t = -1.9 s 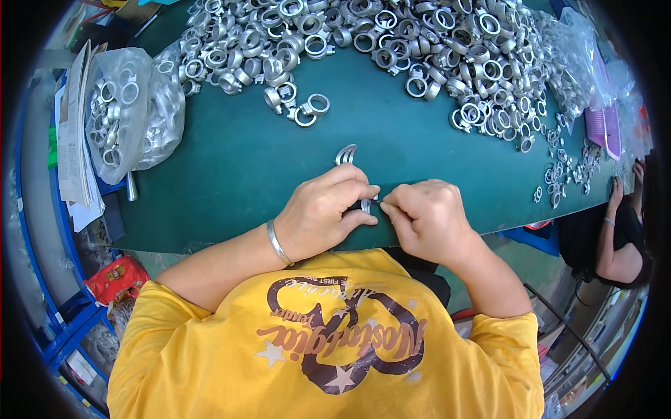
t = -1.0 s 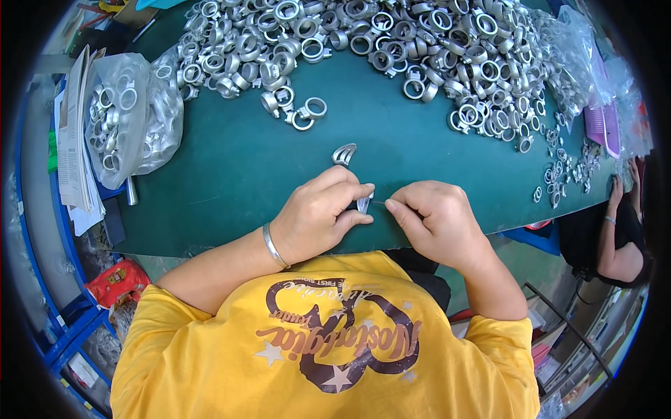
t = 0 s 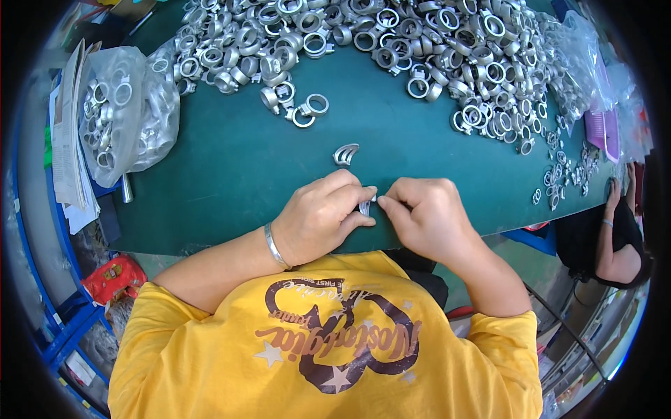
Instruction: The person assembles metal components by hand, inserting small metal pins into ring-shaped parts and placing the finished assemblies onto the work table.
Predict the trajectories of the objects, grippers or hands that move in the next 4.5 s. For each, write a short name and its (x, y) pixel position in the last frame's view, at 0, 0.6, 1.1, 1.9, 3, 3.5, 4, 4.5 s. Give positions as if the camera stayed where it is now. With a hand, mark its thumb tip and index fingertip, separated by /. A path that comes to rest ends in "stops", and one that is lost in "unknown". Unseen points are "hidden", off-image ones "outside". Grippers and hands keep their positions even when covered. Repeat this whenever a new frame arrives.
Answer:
curved slotted silver ring part: (345, 154) (345, 154) (345, 154) (345, 154) (400, 124) (449, 92) outside outside
left hand: (367, 218)/(372, 193) (368, 218)/(377, 192) (370, 218)/(374, 189) (373, 214)/(373, 186) (336, 156)/(328, 144) (334, 160)/(336, 147) (333, 165)/(336, 156) (336, 171)/(337, 166)
right hand: (386, 205)/(399, 211) (388, 209)/(396, 214) (388, 208)/(399, 215) (388, 201)/(399, 210) (388, 138)/(391, 115) (462, 93)/(448, 78) outside unknown

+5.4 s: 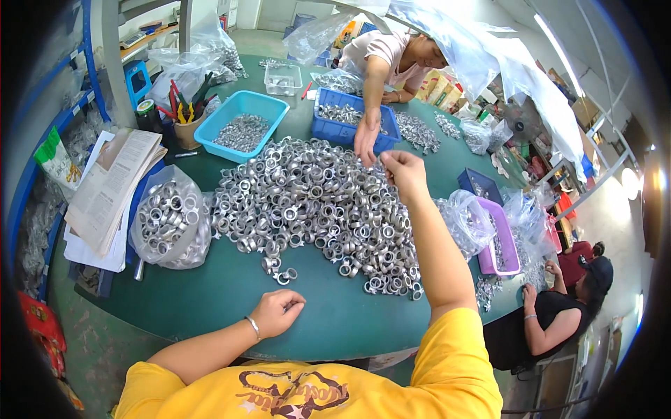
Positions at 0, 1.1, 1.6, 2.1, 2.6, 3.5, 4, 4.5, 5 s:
thin metal pin tool: hidden (350, 272) (353, 274) (353, 276) (346, 272) (350, 287) (328, 298) (321, 306) (319, 308)
curved slotted silver ring part: hidden (332, 290) (332, 292) (332, 294) (329, 288) (331, 290) (309, 290) (310, 303) (309, 310)
ridged silver ring part: hidden (305, 288) (304, 290) (305, 290) (316, 290) (308, 294) (297, 291) (300, 303) (299, 310)
left hand: (301, 305)/(301, 301) (310, 298)/(311, 278) (309, 298)/(309, 282) (309, 298)/(312, 283) (318, 296)/(320, 283) (312, 289)/(318, 280) (312, 299)/(314, 278) (318, 316)/(321, 290) (317, 326)/(320, 300)
right hand: (377, 157)/(376, 159) (328, 302)/(333, 280) (324, 305)/(332, 281) (325, 306)/(333, 284) (325, 300)/(329, 280) (322, 301)/(331, 291) (338, 301)/(337, 294) (331, 311)/(333, 306) (327, 316)/(333, 317)

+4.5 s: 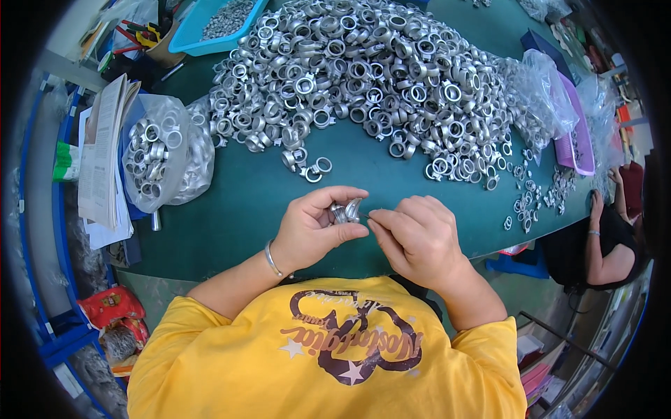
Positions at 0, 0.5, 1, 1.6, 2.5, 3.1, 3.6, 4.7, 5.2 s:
thin metal pin tool: (366, 216) (363, 219) (363, 220) (365, 219) (352, 221) (342, 232) hidden (342, 230) hidden
curved slotted silver ring part: (352, 209) (353, 218) (353, 223) (352, 226) (336, 225) (335, 229) stops
ridged silver ring part: (338, 214) (338, 221) (337, 227) (336, 230) (314, 227) (317, 233) stops
left hand: (363, 230)/(365, 190) (363, 241)/(365, 203) (361, 247)/(363, 210) (360, 246)/(360, 213) (335, 236)/(337, 220) (333, 241)/(333, 224) (331, 241)/(328, 228) stops
right hand: (379, 222)/(381, 216) (374, 229)/(383, 231) (375, 230)/(384, 233) (379, 225)/(385, 228) (367, 226)/(370, 226) (352, 236)/(360, 240) (353, 240)/(356, 241) (350, 232)/(360, 233) (350, 232)/(358, 233)

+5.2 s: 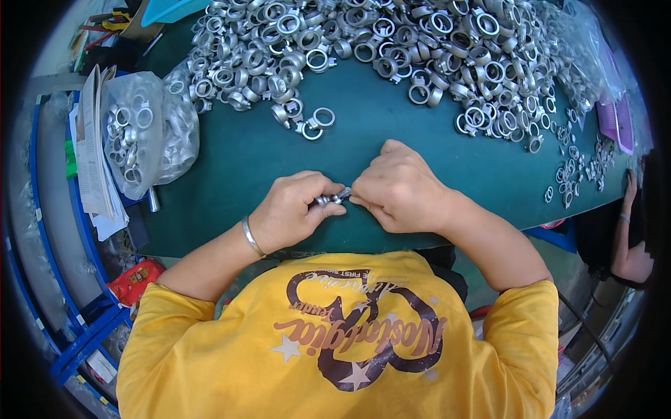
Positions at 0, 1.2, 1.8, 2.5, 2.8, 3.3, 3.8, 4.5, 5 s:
thin metal pin tool: hidden (354, 189) hidden hidden hidden (354, 190) (411, 151) (395, 125) (376, 111)
curved slotted silver ring part: (343, 195) (342, 194) (343, 195) (342, 195) (343, 194) (344, 194) (343, 180) (378, 163) (362, 148)
ridged silver ring part: (323, 200) (323, 200) (324, 200) (326, 200) (327, 199) (327, 200) (333, 188) (345, 166) hidden
left hand: (342, 211)/(337, 194) (343, 211)/(336, 193) (343, 212)/(335, 195) (344, 211)/(337, 194) (345, 210)/(338, 193) (344, 211)/(338, 195) (337, 172)/(345, 185) (358, 167)/(366, 114) (376, 165)/(355, 95)
right hand: (362, 199)/(371, 200) (376, 192)/(382, 194) (367, 199)/(374, 200) (368, 204)/(371, 205) (373, 204)/(372, 203) (377, 196)/(374, 195) (415, 159)/(418, 160) (390, 149)/(375, 143) (361, 145)/(364, 133)

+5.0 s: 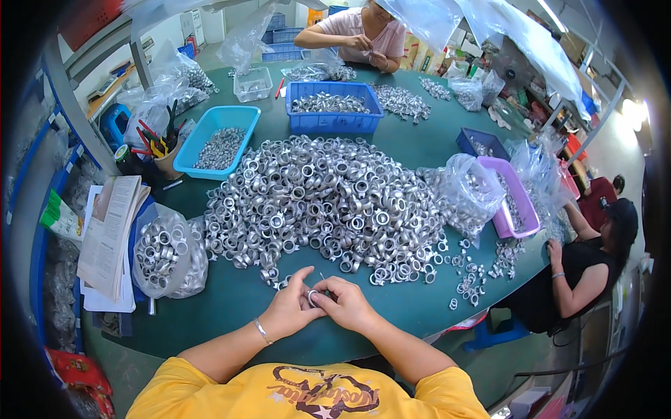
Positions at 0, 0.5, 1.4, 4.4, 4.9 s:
curved slotted silver ring part: (313, 299) (402, 192) (404, 118) hidden hidden
left hand: (322, 309)/(310, 267) (293, 304)/(288, 287) (288, 309)/(286, 296) (237, 327)/(234, 319) (238, 327)/(235, 319)
right hand: (313, 297)/(315, 290) (404, 186)/(400, 189) (409, 113)/(405, 113) unknown

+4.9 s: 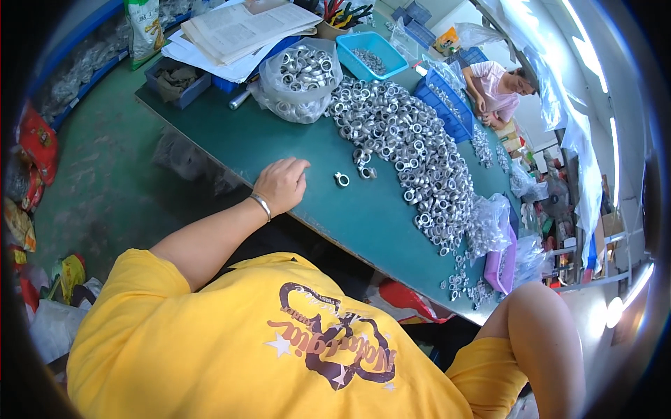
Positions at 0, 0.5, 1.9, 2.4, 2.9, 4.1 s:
bunch of silver rings: hidden hidden (372, 206) (360, 196) stops
left hand: (301, 175)/(306, 167) (300, 174)/(305, 167) (369, 215)/(392, 190) (331, 207)/(350, 174) (346, 196)/(357, 186) (348, 200)/(354, 198)

